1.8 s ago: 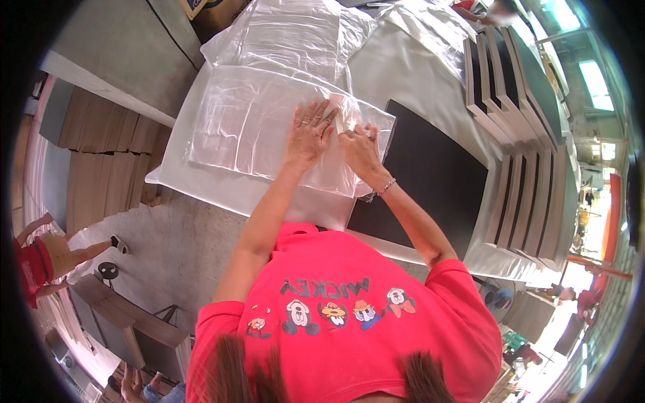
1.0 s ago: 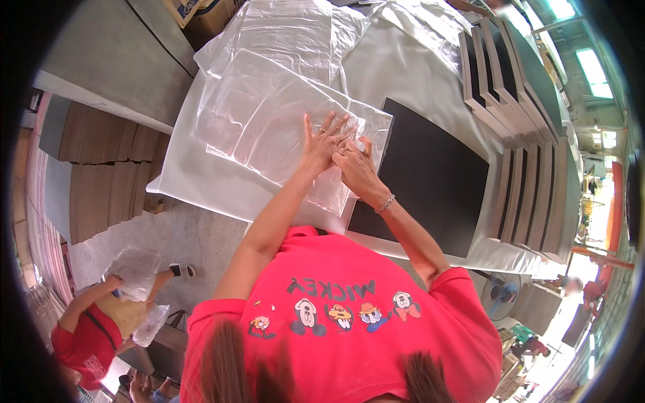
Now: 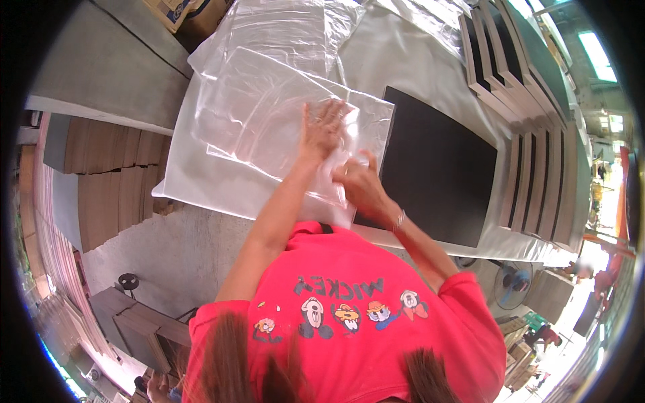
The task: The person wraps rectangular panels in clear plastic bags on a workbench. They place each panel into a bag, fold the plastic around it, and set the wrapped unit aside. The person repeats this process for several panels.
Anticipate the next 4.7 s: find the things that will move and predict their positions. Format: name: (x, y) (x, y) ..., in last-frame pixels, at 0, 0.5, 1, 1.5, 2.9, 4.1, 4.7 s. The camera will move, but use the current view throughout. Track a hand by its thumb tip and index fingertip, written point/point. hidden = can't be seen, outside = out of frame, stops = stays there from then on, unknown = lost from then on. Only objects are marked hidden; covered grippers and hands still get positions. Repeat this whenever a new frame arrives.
folded translucent plastic bag: (287, 123) (303, 141) (309, 154) (321, 154) (450, 185) (447, 187) (539, 189)
clear plastic sleeve: (282, 121) (307, 141) (304, 152) (309, 151) (278, 106) (310, 143) (310, 143)
left hand: (345, 127)/(351, 110) (364, 154)/(359, 127) (379, 169)/(377, 163) (334, 129)/(321, 106) (196, 67)/(180, 74) (419, 210)/(422, 197) (590, 159)/(588, 126)
right hand: (347, 178)/(342, 180) (405, 182)/(407, 172) (456, 194)/(454, 188) (372, 145)/(393, 133) (512, 191)/(526, 189) (464, 220)/(468, 212) (587, 194)/(591, 186)

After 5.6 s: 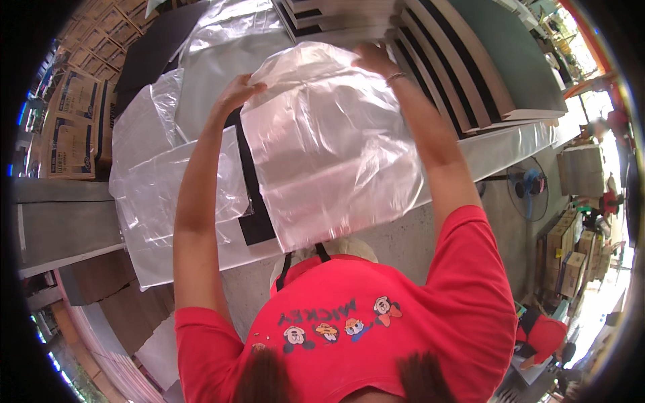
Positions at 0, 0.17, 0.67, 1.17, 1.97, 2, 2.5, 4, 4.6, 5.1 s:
folded translucent plastic bag: (328, 146) (309, 152) (324, 151) (324, 150) (364, 180) (372, 188) (502, 262) (520, 124) (525, 131) (525, 131)
clear plastic sleeve: (171, 207) (171, 207) (171, 207) (171, 207) (171, 207) (171, 207) (171, 207) (171, 207) (171, 207) (179, 223)
left hand: (266, 86)/(261, 83) (249, 89)/(241, 79) (274, 199)/(250, 195) (287, 191)/(253, 193) (346, 213)/(314, 200) (353, 219)/(322, 206) (473, 274)/(474, 256) (506, 144)/(496, 132) (266, 247)/(252, 242) (164, 215)/(144, 216)
right hand: (354, 68)/(352, 54) (326, 95)/(322, 81) (411, 164)/(414, 159) (376, 143)/(398, 130) (412, 205)/(389, 202) (418, 210)/(393, 202) (513, 258)/(510, 247) (520, 133)/(520, 129) (404, 194)/(399, 195) (221, 158)/(222, 143)

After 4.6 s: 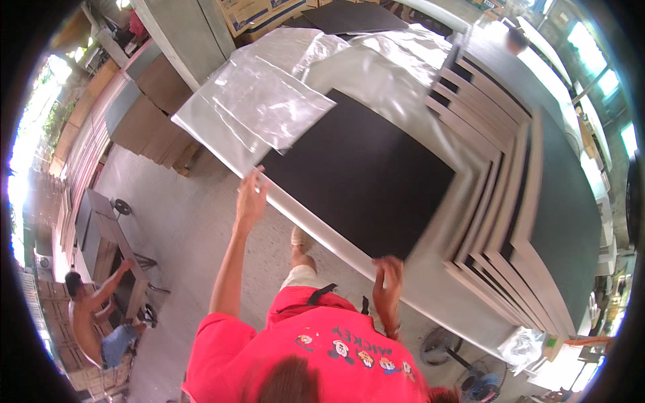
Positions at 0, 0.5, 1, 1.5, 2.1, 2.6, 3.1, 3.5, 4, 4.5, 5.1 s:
folded translucent plastic bag: (270, 106) (274, 105) (266, 100) (277, 108) (275, 91) (265, 107) (289, 123) (294, 129) stops
clear plastic sleeve: (257, 111) (244, 105) (178, 98) (169, 105) stops
clear plastic sleeve: (274, 108) (276, 107) (269, 101) (279, 109) (274, 90) (270, 110) (289, 122) (294, 126) stops
left hand: (267, 182)/(264, 171) (248, 98)/(239, 85) (208, 130)/(205, 123) (258, 105)/(249, 86) (250, 97)/(247, 92) (207, 107)/(205, 112) (239, 122)/(238, 123) (250, 122)/(254, 109) (253, 136)/(251, 133) (244, 137)/(244, 139) (226, 144)/(223, 147)
right hand: (382, 267)/(378, 262) (314, 115)/(325, 109) (321, 116)/(326, 113) (319, 116)/(344, 118) (286, 54)/(288, 51) (325, 169)/(317, 166) (263, 116)/(263, 104) (261, 123)/(258, 113) (261, 118)/(260, 107) (260, 120)/(260, 107) (229, 135)/(230, 125)

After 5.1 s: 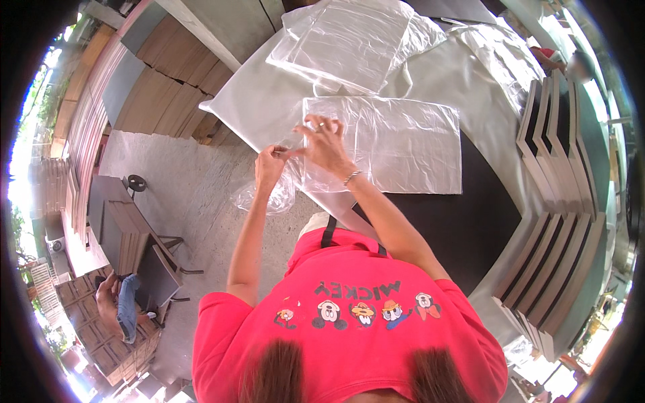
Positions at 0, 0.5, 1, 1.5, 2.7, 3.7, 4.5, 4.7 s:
folded translucent plastic bag: (383, 144) (379, 146) (379, 147) (356, 124) (364, 106) (337, 124) (331, 126) (339, 127)
clear plastic sleeve: (386, 144) (382, 146) (384, 147) (388, 125) (527, 158) (487, 255) stops
left hand: (290, 151)/(283, 153) (283, 146)/(269, 138) (321, 128)/(304, 131) (267, 108)/(267, 112) (265, 70)/(272, 78) (289, 131)/(284, 98) (286, 86)/(281, 77) (289, 99)/(277, 73)
right hand: (298, 146)/(298, 131) (309, 128)/(311, 126) (453, 135)/(464, 135) (487, 146)/(488, 145) (577, 183)/(575, 186) (361, 136)/(367, 91) (387, 101)/(377, 87) (409, 89)/(402, 75)

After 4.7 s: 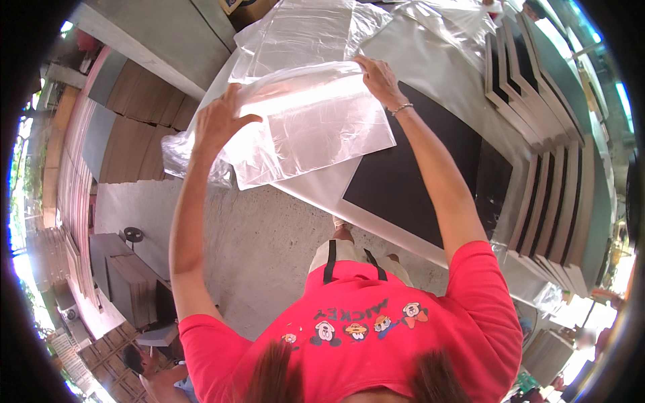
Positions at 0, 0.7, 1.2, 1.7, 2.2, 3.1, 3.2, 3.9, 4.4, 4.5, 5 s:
folded translucent plastic bag: (307, 123) (424, 320) (508, 355) (518, 360) (563, 331) (537, 258) (536, 247) (556, 289) stops
clear plastic sleeve: (186, 156) (356, 358) (496, 351) (536, 346) (572, 313) (570, 251) (566, 283) (532, 357) (470, 320) (492, 251) (490, 226)
left hand: (254, 108)/(237, 88) (429, 325)/(459, 314) (534, 342)/(547, 342) (537, 357)/(545, 355) (582, 325)/(588, 319) (586, 264)/(591, 259) (576, 302)/(577, 296) (504, 374)/(515, 371) (426, 370)/(420, 342) (421, 355)/(412, 337) (457, 273)/(453, 261)
right hand: (365, 70)/(354, 60) (495, 351)/(502, 339) (511, 392)/(523, 386) (530, 383)/(539, 373) (576, 352)/(584, 343) (563, 263)/(569, 264) (552, 263)/(555, 265) (554, 337)/(566, 317) (467, 322)/(463, 310) (483, 248)/(493, 228) (488, 223)/(490, 208)

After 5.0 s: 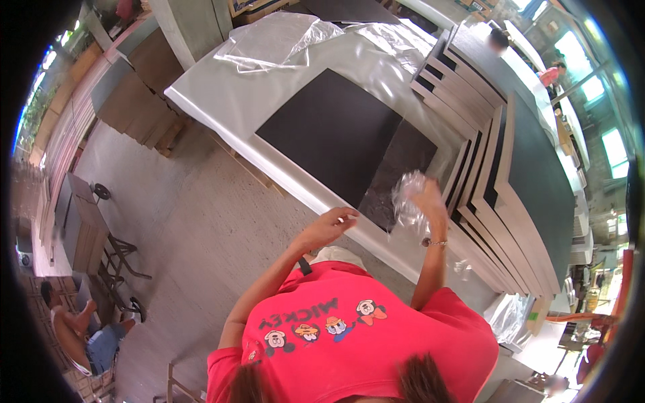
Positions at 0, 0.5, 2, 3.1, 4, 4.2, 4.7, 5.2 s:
clear plastic sleeve: (411, 201) (397, 154) (260, 45) (265, 39) (257, 92) (251, 100) (266, 91) (256, 107)
clear plastic sleeve: (398, 171) (366, 143) (240, 57) (239, 41) (254, 82) (245, 93) (264, 90) (257, 104)
left hand: (354, 220)/(356, 216) (330, 163)/(335, 163) (237, 40)/(236, 46) (239, 23)/(249, 13) (251, 88)/(267, 66) (246, 85)/(259, 77) (258, 85)/(275, 84) (255, 68)/(274, 61)
right hand: (407, 194)/(411, 182) (392, 146)/(391, 134) (252, 49)/(256, 41) (268, 50)/(279, 47) (251, 83)/(270, 71) (236, 104)/(257, 87) (259, 105)/(275, 84) (234, 120)/(241, 96)

